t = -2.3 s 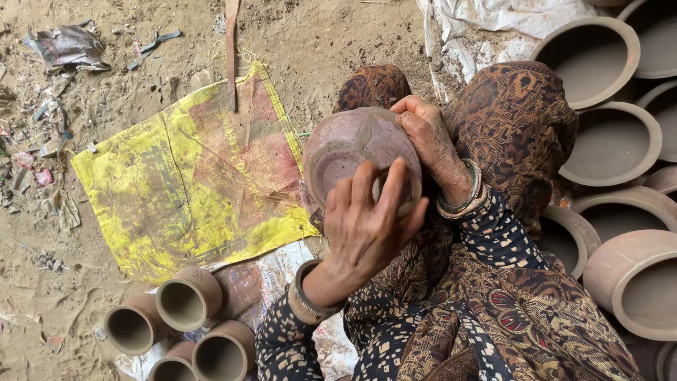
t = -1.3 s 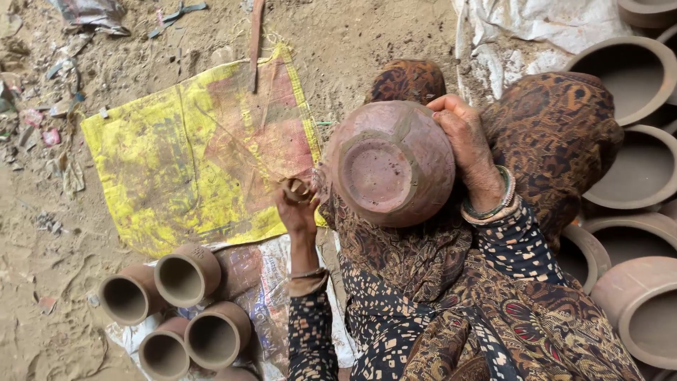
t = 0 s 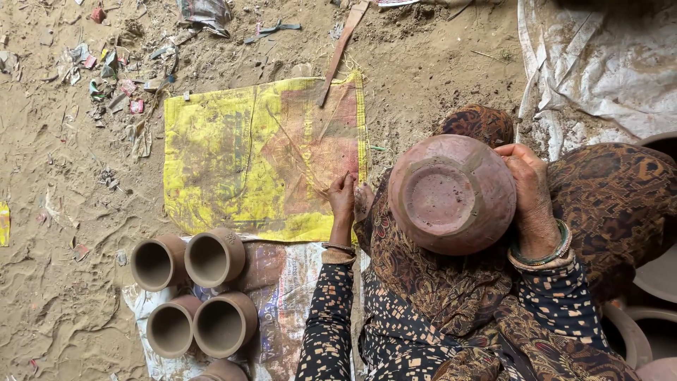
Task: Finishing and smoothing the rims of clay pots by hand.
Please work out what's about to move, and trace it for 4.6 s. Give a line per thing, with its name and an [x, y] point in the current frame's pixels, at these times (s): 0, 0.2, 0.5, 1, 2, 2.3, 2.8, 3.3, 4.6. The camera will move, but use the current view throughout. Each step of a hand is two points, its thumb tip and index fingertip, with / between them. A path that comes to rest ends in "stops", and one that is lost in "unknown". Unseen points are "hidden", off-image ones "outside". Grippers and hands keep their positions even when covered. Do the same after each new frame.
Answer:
wide reddish clay pot: [452, 195] [451, 194] [450, 194] [450, 194] [453, 195] [451, 193] [454, 193] [457, 217] [468, 215]
left hand: [350, 176]/[353, 175] [354, 174]/[354, 173] [353, 174]/[351, 175] [357, 177]/[357, 179] [367, 178]/[365, 175] [382, 165]/[395, 161] [388, 174]/[411, 170] [360, 181]/[400, 158] [369, 153]/[377, 146]
right hand: [504, 154]/[491, 154] [501, 153]/[490, 155] [501, 155]/[489, 154] [501, 155]/[489, 155] [507, 157]/[499, 148] [507, 156]/[498, 147] [513, 158]/[501, 155] [543, 246]/[521, 218] [509, 230]/[510, 202]

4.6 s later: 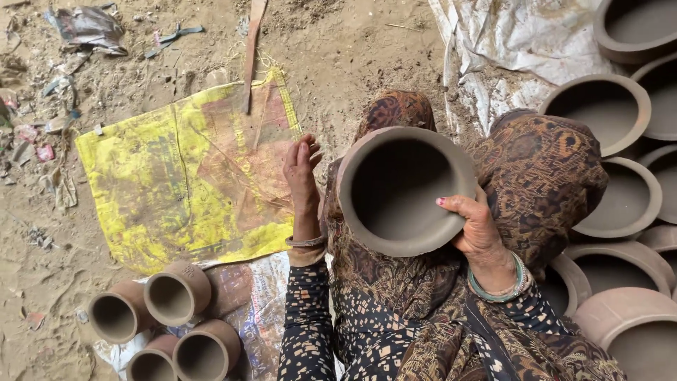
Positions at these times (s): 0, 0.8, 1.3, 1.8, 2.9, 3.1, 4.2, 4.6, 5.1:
wide reddish clay pot: [406, 192] [429, 193] [427, 198] [433, 204] [397, 235] [396, 221] [395, 235] [404, 240] [406, 240]
metal ring scraper: hidden hidden [314, 205] [355, 234] [402, 212] [315, 210] [350, 223] [338, 247] [362, 242]
left hand: [301, 148]/[309, 137] [316, 188]/[311, 182] [321, 212]/[303, 185] [363, 247]/[337, 212] [389, 241]/[422, 205] [332, 236]/[327, 194] [365, 250]/[378, 209] [353, 246]/[333, 217] [376, 259]/[382, 219]
right hand: [445, 199]/[444, 169] [464, 207]/[466, 187] [460, 219]/[462, 187] [462, 234]/[462, 198] [434, 254]/[447, 187] [441, 244]/[450, 177] [433, 249]/[428, 177] [427, 246]/[418, 173] [447, 248]/[423, 178]

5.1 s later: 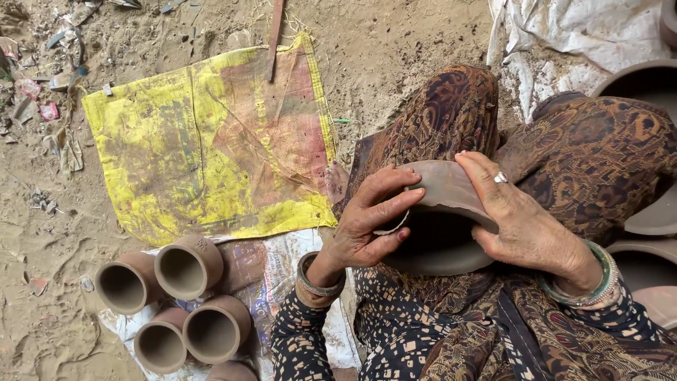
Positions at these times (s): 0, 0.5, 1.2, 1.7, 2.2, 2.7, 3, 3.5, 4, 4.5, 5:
metal ring scraper: [390, 217] [416, 217] [370, 207] [346, 190] [377, 202] [384, 209] [384, 211] [393, 213] [386, 208] [382, 218] [407, 221]
left hand: [407, 234]/[419, 192] [427, 232]/[451, 191] [375, 233]/[377, 182] [331, 200]/[333, 151] [374, 220]/[374, 169] [396, 233]/[384, 177] [396, 234]/[381, 180] [407, 238]/[398, 185] [393, 232]/[390, 181] [389, 242]/[391, 191] [416, 253]/[418, 193]
right hand: [478, 228]/[462, 153] [484, 231]/[469, 153] [476, 226]/[461, 152] [478, 230]/[464, 154] [480, 231]/[466, 157] [478, 234]/[466, 158] [480, 233]/[467, 159] [480, 238]/[468, 164] stops

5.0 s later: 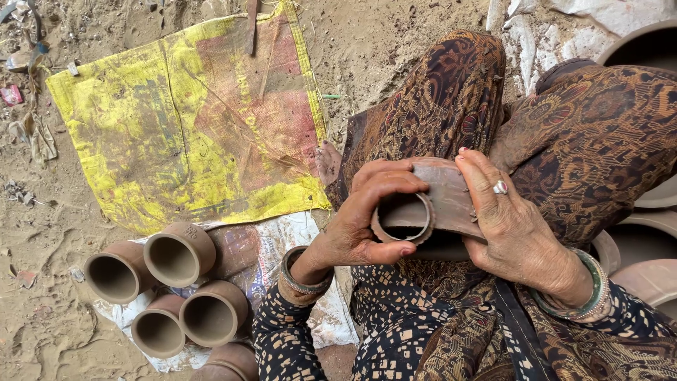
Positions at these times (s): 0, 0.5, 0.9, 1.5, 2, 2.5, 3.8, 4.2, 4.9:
wide reddish clay pot: [439, 207] [435, 208] [439, 208] [438, 208] [419, 208] [430, 202] [433, 212] [452, 208] [445, 215]
metal ring scraper: [403, 217] [387, 212] [401, 209] [404, 215] [366, 183] [355, 216] [352, 213] [378, 225] [431, 204]
left hand: [413, 251]/[415, 187] [400, 238]/[399, 184] [417, 241]/[413, 181] [413, 249]/[418, 185] [374, 215]/[376, 151] [371, 238]/[357, 185] [375, 215]/[357, 175] [394, 234]/[370, 202] [422, 222]/[468, 188]
right hand: [472, 228]/[465, 156] [470, 228]/[464, 157] [466, 227]/[462, 156] [468, 226]/[459, 152] [467, 226]/[458, 149] [478, 213]/[470, 136] [474, 208]/[485, 131] [498, 216]/[493, 143] [490, 224]/[481, 147]

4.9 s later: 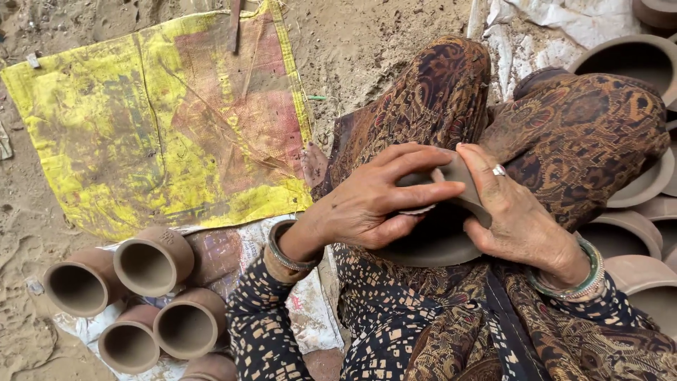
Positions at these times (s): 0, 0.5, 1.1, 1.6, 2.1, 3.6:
wide reddish clay pot: [431, 210] [442, 209] [422, 205] [424, 206] [415, 207] [418, 220]
metal ring scraper: [420, 197] [369, 211] [357, 210] [384, 193] [372, 179] [441, 213]
left hand: [411, 215]/[456, 181] [397, 232]/[391, 180] [362, 220]/[359, 188] [393, 212]/[417, 179] [386, 205]/[393, 146] [441, 222]/[493, 190]
right hand: [473, 218]/[466, 144] [465, 200]/[435, 109] [466, 209]/[453, 140] [473, 213]/[459, 143] [467, 212]/[453, 143] [445, 222]/[439, 172]

